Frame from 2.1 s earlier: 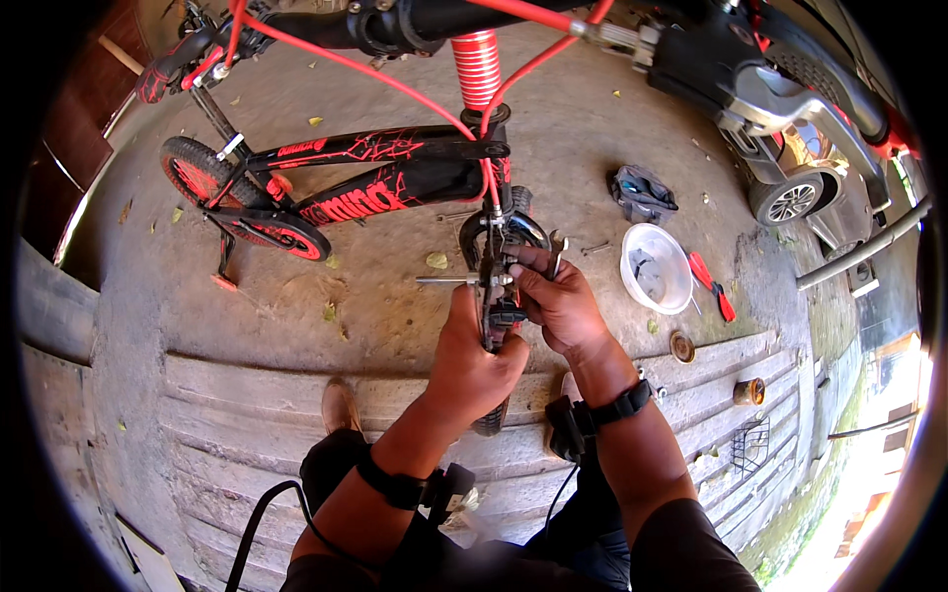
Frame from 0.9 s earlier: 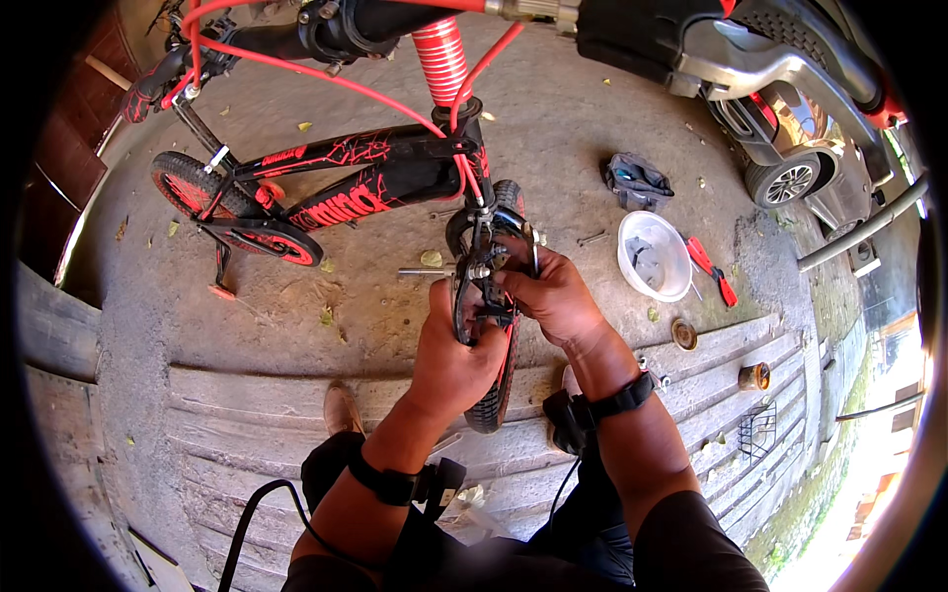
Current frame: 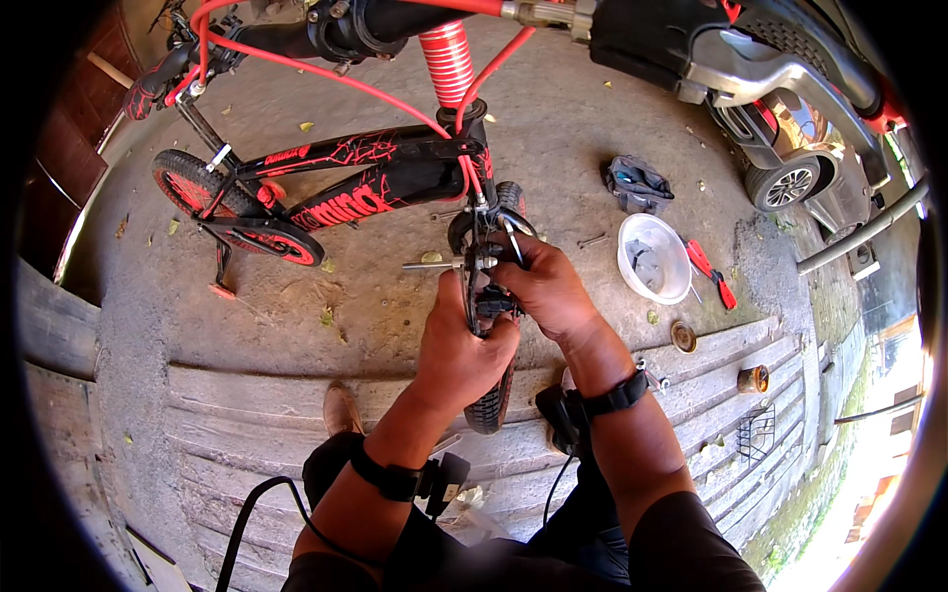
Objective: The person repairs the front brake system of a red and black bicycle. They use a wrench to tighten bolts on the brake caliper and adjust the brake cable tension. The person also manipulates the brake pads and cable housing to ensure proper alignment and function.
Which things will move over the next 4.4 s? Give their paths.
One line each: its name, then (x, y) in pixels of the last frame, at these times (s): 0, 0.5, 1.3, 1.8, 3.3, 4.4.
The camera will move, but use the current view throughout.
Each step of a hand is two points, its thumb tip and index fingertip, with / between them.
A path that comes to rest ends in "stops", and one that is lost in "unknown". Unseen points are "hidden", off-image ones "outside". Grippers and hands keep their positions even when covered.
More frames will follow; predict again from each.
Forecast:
black bicycle brake caliper: (477, 272) (460, 261) (476, 264) (470, 281) (490, 283) (479, 295)
small silver wrench: (515, 246) (525, 250) (528, 268) (497, 296) (594, 268) (504, 277)
left hand: (504, 314)/(479, 291) (472, 319)/(469, 276) (470, 302)/(437, 263) (504, 320)/(479, 257) (486, 321)/(480, 281) (479, 325)/(465, 290)
right hand: (493, 271)/(480, 246) (501, 279)/(490, 252) (517, 287)/(527, 277) (493, 301)/(511, 285) (548, 278)/(563, 270) (481, 308)/(481, 269)

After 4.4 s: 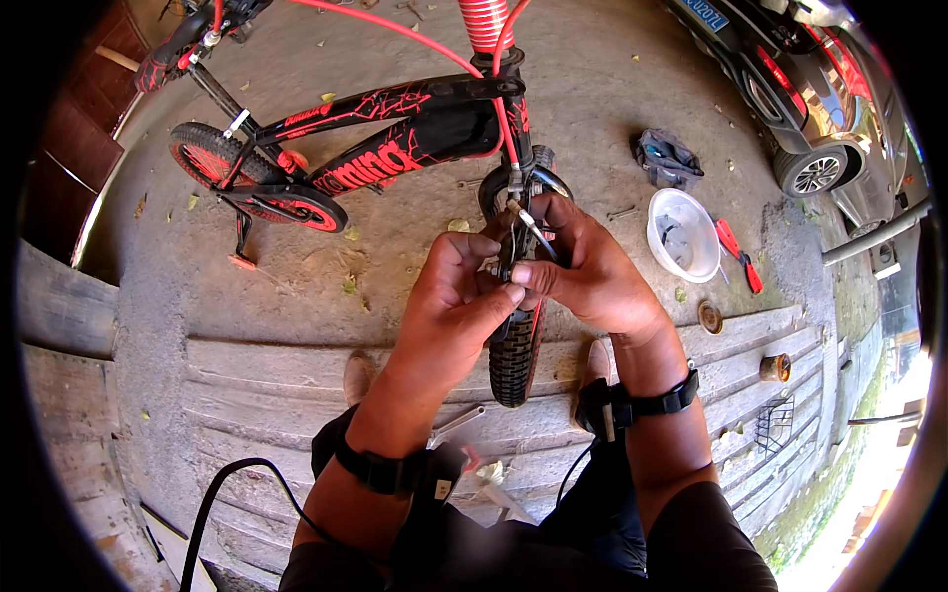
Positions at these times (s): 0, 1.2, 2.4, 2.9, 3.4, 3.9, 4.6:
black bicycle brake caliper: (512, 255) (522, 259) (510, 247) (509, 242) (514, 231) (507, 238) (501, 233)
small silver wrench: (539, 235) (556, 234) (540, 235) (541, 244) (620, 263) (532, 388) (545, 398)
left hand: (512, 287)/(498, 248) (504, 269)/(503, 280) (498, 298)/(489, 293) (503, 290)/(482, 296) (500, 289)/(478, 299) (487, 292)/(477, 305) (491, 297)/(473, 306)
right hand: (514, 267)/(515, 227) (521, 279)/(522, 216) (513, 265)/(533, 209) (519, 277)/(532, 203) (609, 270)/(610, 270) (533, 398)/(537, 400) (567, 331)/(565, 328)

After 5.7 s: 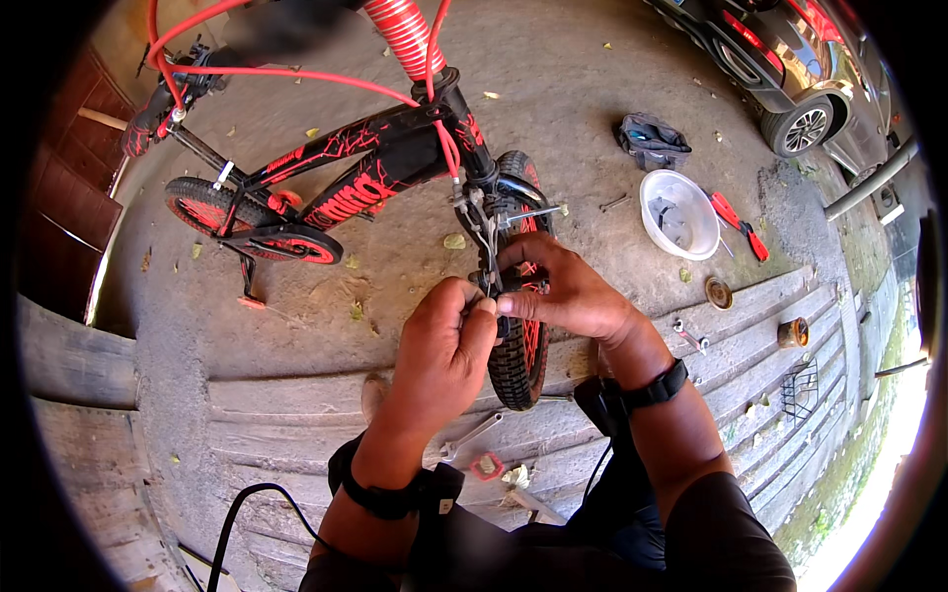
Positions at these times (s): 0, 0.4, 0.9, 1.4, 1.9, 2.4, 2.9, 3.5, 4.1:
black bicycle brake caliper: (486, 241) (489, 240) (492, 244) (501, 241) (498, 244) (496, 241) (495, 242) (500, 240) (506, 243)
left hand: (482, 303)/(478, 315) (494, 310)/(490, 321) (497, 316)/(481, 322) (483, 315)/(473, 323) (457, 270)/(465, 248) (458, 260)/(469, 248) (464, 261)/(469, 249) (475, 272)/(477, 256) (489, 278)/(488, 267)
right hand: (500, 310)/(506, 269) (510, 302)/(522, 239) (508, 293)/(539, 214) (516, 294)/(528, 226) (518, 296)/(517, 229) (516, 295)/(516, 229) (515, 298)/(512, 232) (516, 297)/(516, 228) (514, 308)/(511, 229)

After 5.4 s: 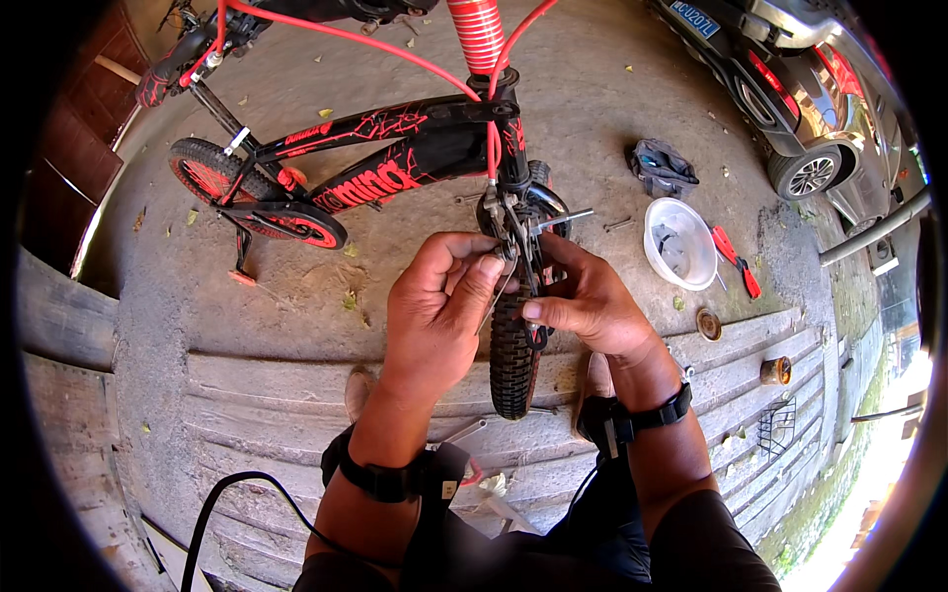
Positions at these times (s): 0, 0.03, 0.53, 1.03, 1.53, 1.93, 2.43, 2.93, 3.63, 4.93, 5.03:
left hand: (495, 263)/(496, 247) (494, 263)/(496, 247) (499, 261)/(502, 250) (492, 250)/(503, 249) (496, 265)/(495, 253) (489, 251)/(500, 256) (490, 254)/(494, 263) stops

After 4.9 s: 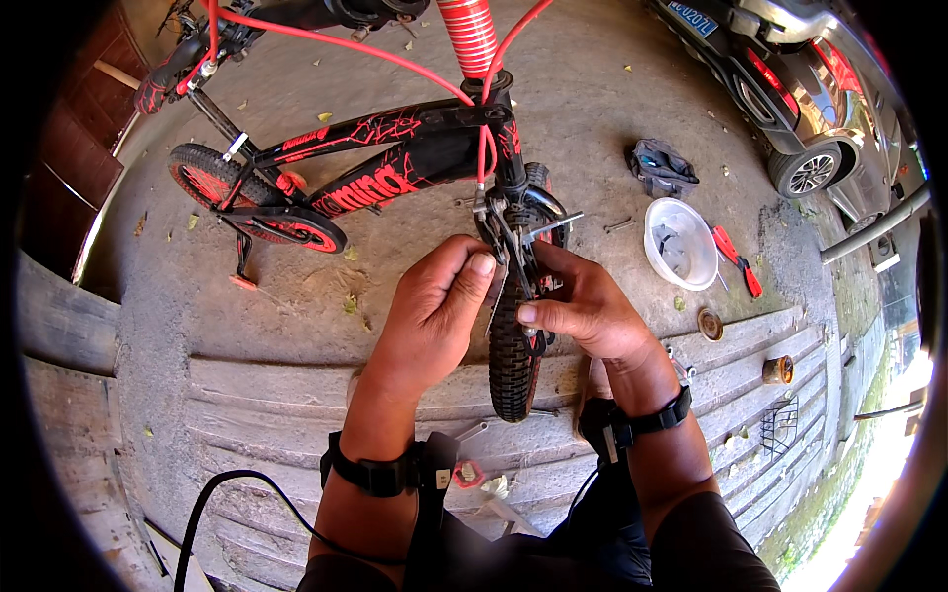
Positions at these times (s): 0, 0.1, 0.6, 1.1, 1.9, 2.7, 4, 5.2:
black bicycle brake caliper: (515, 252) (516, 251) (514, 250) (514, 248) (519, 251) (522, 254) (563, 318) hidden
left hand: (487, 255)/(490, 274) (489, 257)/(490, 272) (485, 254)/(485, 258) (483, 252)/(487, 259) (493, 248)/(493, 261) (499, 256)/(488, 253) (455, 442)/(445, 436) (514, 453)/(515, 440)
right hand: (520, 315)/(513, 255) (519, 316)/(514, 255) (517, 315)/(513, 256) (521, 314)/(514, 259) (525, 313)/(515, 256) (528, 313)/(517, 268) (579, 309)/(535, 296) (528, 298)/(504, 276)

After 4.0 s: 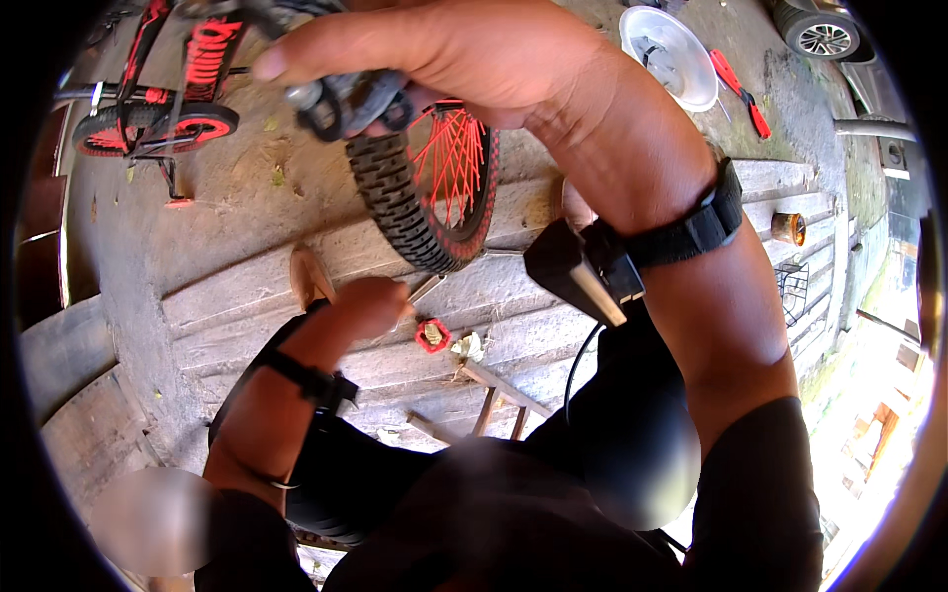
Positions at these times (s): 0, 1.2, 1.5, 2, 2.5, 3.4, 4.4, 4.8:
black bicycle brake caliper: (333, 86) hidden hidden (251, 43) (332, 23) (334, 22) (304, 22) (320, 21)
small silver wrench: (504, 253) (511, 263) (488, 265) (426, 271) (306, 283) (153, 47) (122, 108) (138, 117)
left hand: (401, 305)/(391, 299) (490, 304)/(490, 288) (492, 303)/(491, 288) (484, 315)/(481, 298) (330, 295)/(322, 286) (146, 18)/(142, 15) (139, 73)/(112, 70) (91, 128)/(135, 73)
right hand: (271, 41)/(308, 69) (296, 79)/(321, 67) (296, 96)/(320, 73) (302, 113)/(330, 64) (315, 70)/(334, 74) (331, 85)/(347, 53) (299, 95)/(326, 31) (332, 89)/outside

